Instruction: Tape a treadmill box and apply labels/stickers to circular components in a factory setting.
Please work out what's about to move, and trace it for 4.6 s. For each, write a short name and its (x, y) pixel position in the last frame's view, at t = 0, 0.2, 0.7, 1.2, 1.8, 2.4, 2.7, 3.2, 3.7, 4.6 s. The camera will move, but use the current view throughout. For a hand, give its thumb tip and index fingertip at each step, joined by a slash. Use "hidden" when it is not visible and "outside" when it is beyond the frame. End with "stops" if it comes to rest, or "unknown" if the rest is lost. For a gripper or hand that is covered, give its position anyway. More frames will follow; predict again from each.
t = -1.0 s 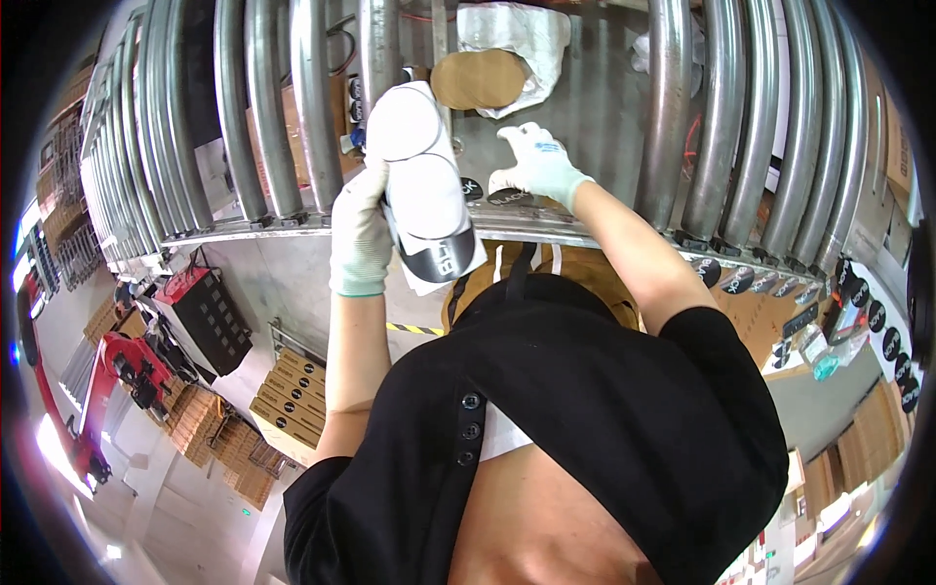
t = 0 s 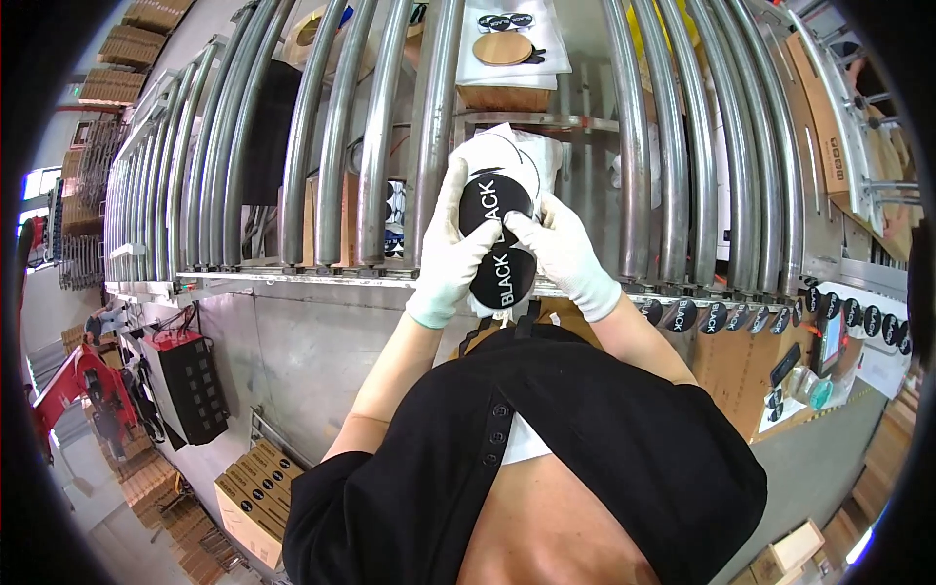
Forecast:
label sheet with round BLACK stickers: (499, 243) (499, 243) (502, 275) (525, 322) (692, 335) (783, 344) (785, 355) (792, 383) (781, 388) (776, 401)
stack of white backing sheets with circle outlines: (499, 152) (496, 148) (527, 185) (596, 269) (740, 377) (779, 398) (783, 392) (780, 423) (779, 399) (785, 398)
round BLACK sticker: (494, 206) (496, 206) (513, 242) (544, 294) hidden hidden hidden (799, 379) (785, 384) (779, 403)
left hand: (504, 225)/(460, 161) (500, 218)/(457, 158) (509, 258)/(491, 178) (532, 312)/(555, 248) (706, 310)/(718, 320) (798, 322)/(796, 359) (796, 354)/(794, 359) (802, 372)/(801, 368) (788, 379)/(786, 376) (783, 397)/(781, 394)
right hand: (514, 216)/(502, 197) (532, 210)/(556, 151) (552, 182)/(561, 147) (599, 277)/(586, 258) (768, 395)/(774, 374) (793, 419)/(799, 402) (791, 413)/(796, 395) (789, 436)/(789, 428) (795, 401)/(794, 405) (795, 406)/(792, 419)

